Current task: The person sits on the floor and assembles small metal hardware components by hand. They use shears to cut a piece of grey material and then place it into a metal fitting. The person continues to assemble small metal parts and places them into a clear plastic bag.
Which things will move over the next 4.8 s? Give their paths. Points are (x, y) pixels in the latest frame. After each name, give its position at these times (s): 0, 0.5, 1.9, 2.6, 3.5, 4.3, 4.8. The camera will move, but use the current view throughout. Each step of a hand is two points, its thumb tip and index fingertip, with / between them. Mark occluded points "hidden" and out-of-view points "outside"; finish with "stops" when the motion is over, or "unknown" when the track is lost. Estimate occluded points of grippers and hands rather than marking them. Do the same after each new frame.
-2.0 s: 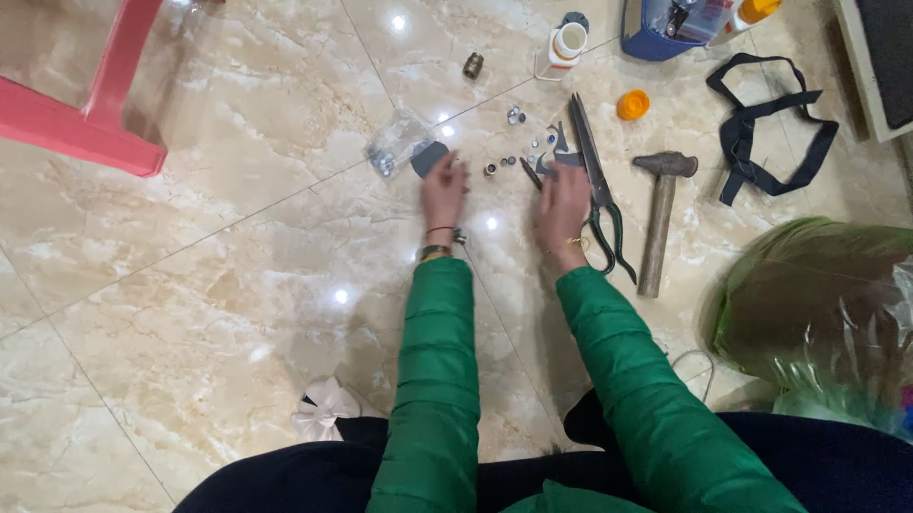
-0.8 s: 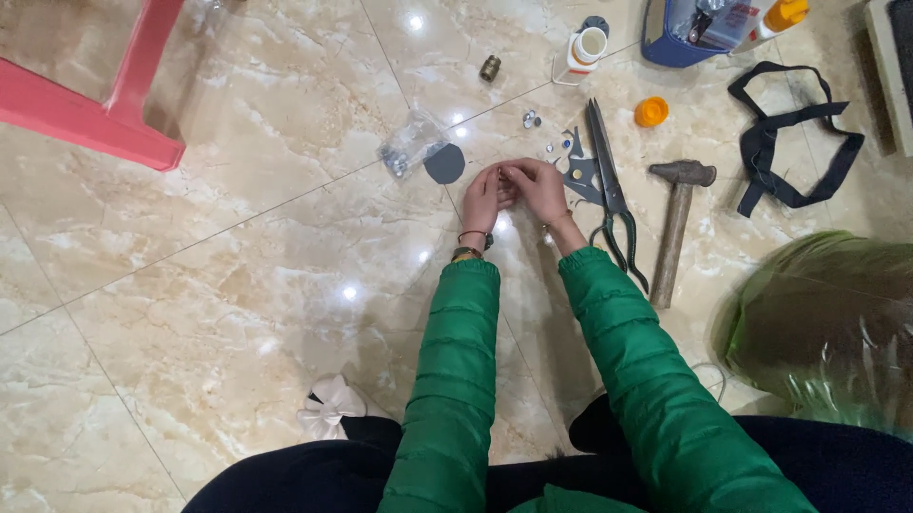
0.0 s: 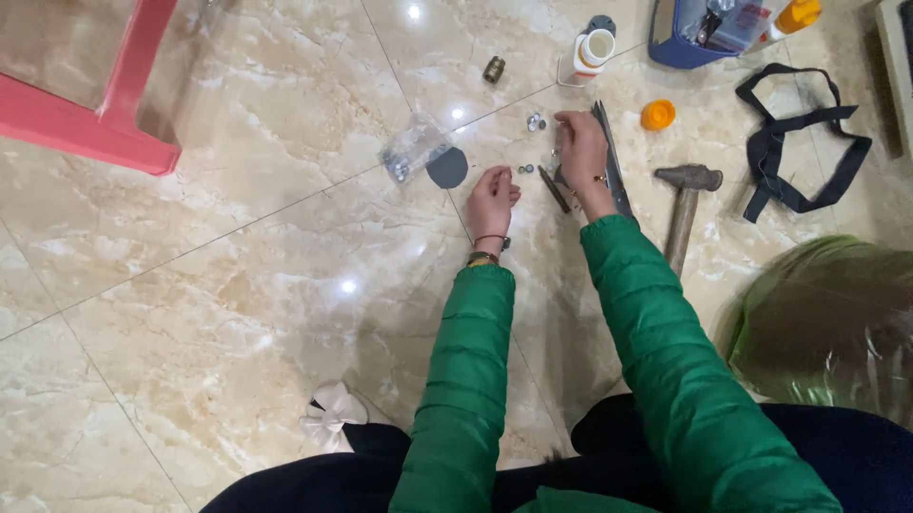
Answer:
right hand: (564, 125)/(558, 116) (547, 124)/(546, 124) (520, 170)/(518, 161) (511, 172)/(513, 168) (520, 169)/(516, 166) (518, 175)/(515, 168) (518, 177)/(515, 173)

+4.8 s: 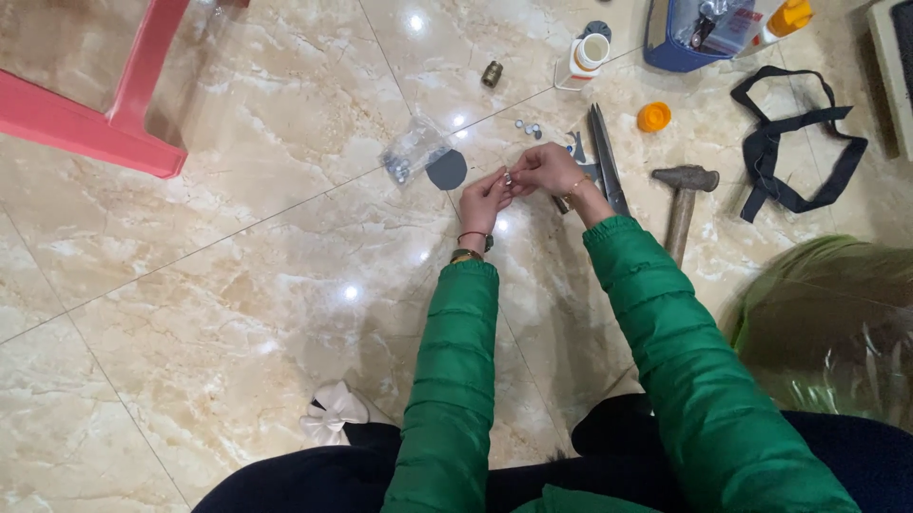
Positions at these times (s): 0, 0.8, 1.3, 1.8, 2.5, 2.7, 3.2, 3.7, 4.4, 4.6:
hammer with wooden handle: (679, 222) (679, 222) (679, 222) (679, 222) (679, 222) (679, 222) (679, 222) (619, 187) (522, 199) (523, 191)
small brass plunger: (579, 178) (579, 178) (579, 178) (573, 182) (503, 178) (504, 179) (502, 173) (502, 179) stops
right hand: (515, 178)/(512, 174) (512, 187)/(511, 187) (595, 162)/(591, 151) (568, 188)/(571, 179) (505, 176)/(505, 169) (507, 179)/(510, 170) (670, 189)/(714, 185) (602, 181)/(612, 183) (510, 200)/(526, 206) (509, 189)/(530, 192)

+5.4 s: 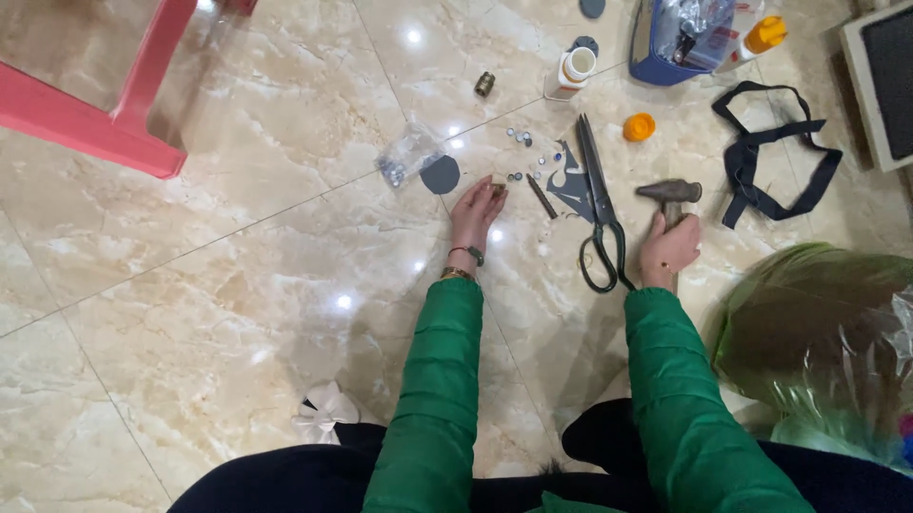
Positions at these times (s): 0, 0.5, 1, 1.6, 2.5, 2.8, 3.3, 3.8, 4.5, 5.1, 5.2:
hammer with wooden handle: (671, 222) (674, 241) stops
hollow brass fitting: (496, 187) (503, 189) (527, 189) (531, 188) (486, 183) (487, 183) (496, 183) (488, 181) (495, 181) (501, 184) (504, 186)
small brass plunger: (498, 182) (495, 191) (493, 198) (495, 204) hidden hidden hidden (499, 211) stops
thin dark metal punch: (542, 197) hidden hidden hidden (530, 184) (508, 192) (514, 194) (546, 196) (583, 218) stops
left hand: (491, 185)/(491, 177) (499, 185)/(497, 180) (482, 190)/(492, 182) (509, 200)/(510, 190) (475, 175)/(485, 168) (473, 171)/(485, 167) (486, 172)/(491, 168) (485, 175)/(480, 173) (503, 189)/(499, 171) (505, 191)/(511, 177) (505, 189)/(510, 176)
right hand: (657, 213)/(680, 217) (506, 189)/(505, 175) (524, 192)/(528, 181) (539, 182)/(530, 172) (539, 194)/(544, 190) (517, 199)/(514, 195) (515, 205)/(514, 204) (543, 206)/(546, 203) (513, 188)/(508, 177) stops

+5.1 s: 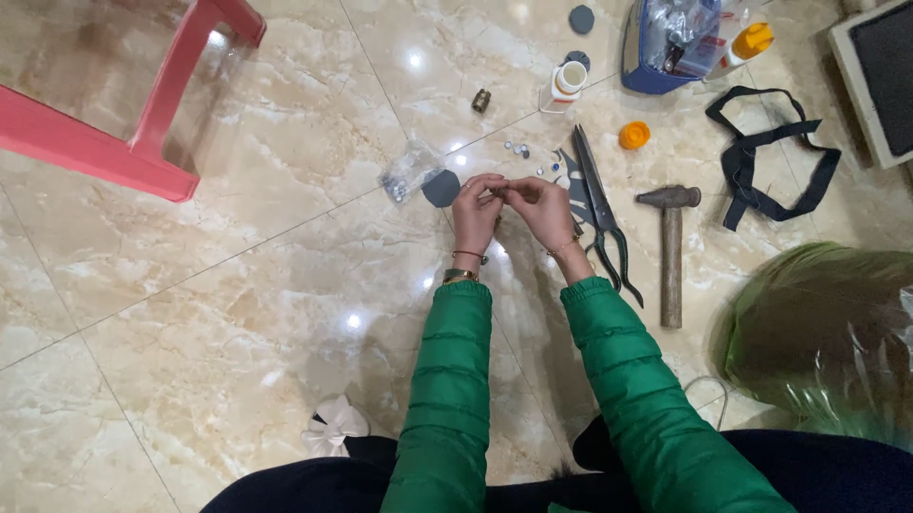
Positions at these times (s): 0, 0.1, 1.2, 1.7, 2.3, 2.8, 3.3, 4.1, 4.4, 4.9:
clear plastic bag of metal parts: (409, 171) (409, 171) (409, 171) (409, 171) (409, 171) (409, 171) (409, 171) (409, 171) (409, 171) (429, 175)
hollow brass fitting: (498, 191) (501, 193) (501, 190) (504, 198) (500, 199) (492, 200) (497, 201) (506, 211) stops
left hand: (502, 198)/(507, 184) (502, 196)/(506, 183) (503, 198)/(503, 183) (507, 209)/(503, 196) (509, 208)/(509, 195) (500, 210)/(496, 199) (504, 210)/(500, 198) (506, 230)/(486, 200) (493, 239)/(477, 215) (448, 207)/(408, 160)
right hand: (507, 196)/(506, 186) (510, 197)/(506, 185) (514, 194)/(510, 184) (512, 199)/(510, 193) (509, 194)/(511, 195) (500, 197)/(501, 193) (516, 193)/(510, 194) (516, 189)/(521, 187) (528, 164)/(535, 161) (544, 189)/(548, 188)

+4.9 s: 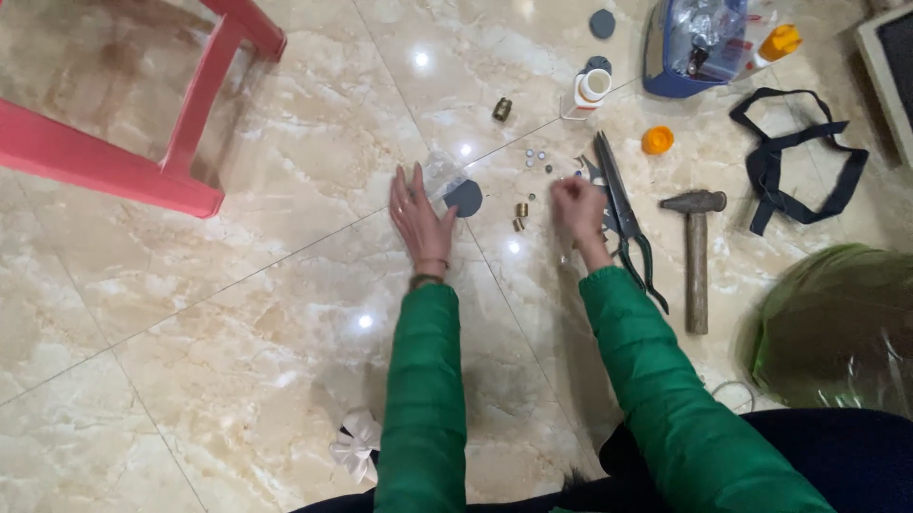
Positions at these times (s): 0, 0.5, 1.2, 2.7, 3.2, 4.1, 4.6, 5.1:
clear plastic bag of metal parts: (439, 177) (433, 181) (452, 204) (501, 203) (496, 203) (474, 204) (468, 208) (465, 215)
left hand: (457, 209)/(418, 164) (445, 189)/(416, 168) (501, 212)/(443, 181) (533, 209)/(504, 168) (525, 193)/(494, 177) (480, 195)/(465, 174) (471, 196)/(450, 164) (473, 207)/(448, 181)
right hand: (552, 190)/(556, 189) (542, 175)/(545, 164) (517, 173)/(522, 165) (512, 205)/(510, 199) (499, 189)/(487, 182) (545, 208)/(547, 194) (586, 179)/(583, 174) (569, 174)/(573, 167)

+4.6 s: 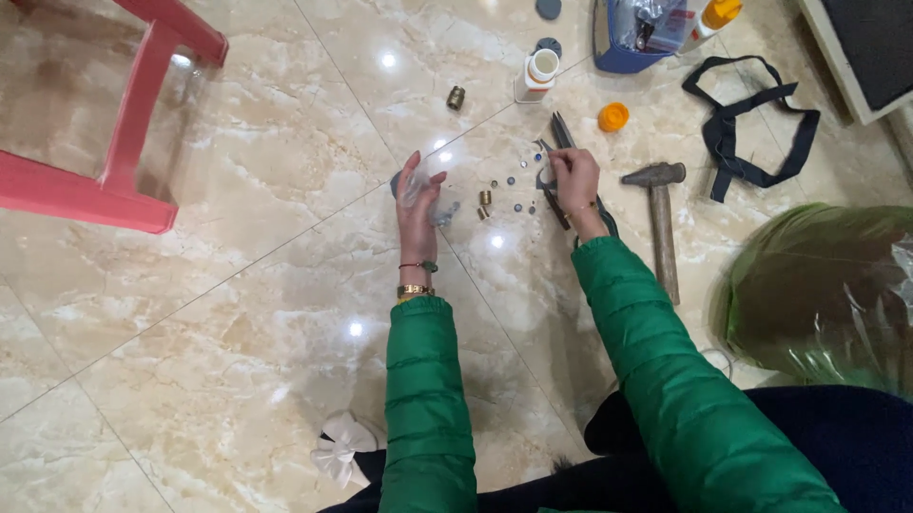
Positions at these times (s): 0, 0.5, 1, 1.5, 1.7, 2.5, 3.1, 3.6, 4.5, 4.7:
clear plastic bag of metal parts: (431, 195) (429, 203) (452, 179) (448, 185) (437, 193) (441, 200) (447, 202) (420, 196) (427, 201) (429, 199)
small metal cap with blue centre: (538, 157) (537, 149) (485, 154) hidden hidden hidden hidden hidden hidden hidden
left hand: (437, 185)/(413, 154) (440, 196)/(413, 171) (487, 183)/(447, 152) (484, 189)/(437, 159) (473, 194)/(419, 168) (483, 201)/(430, 176) (483, 205)/(438, 181) (456, 190)/(406, 174) (462, 193)/(414, 177) (464, 196)/(416, 177)
right hand: (554, 161)/(551, 156) (536, 156)/(540, 149) (483, 163)/(484, 149) (507, 135)/(503, 122) (541, 158)/(537, 145) (523, 145)/(523, 141) (468, 167)/(469, 162) (505, 138)/(500, 127) (488, 178)/(491, 171) (488, 173)/(493, 170)

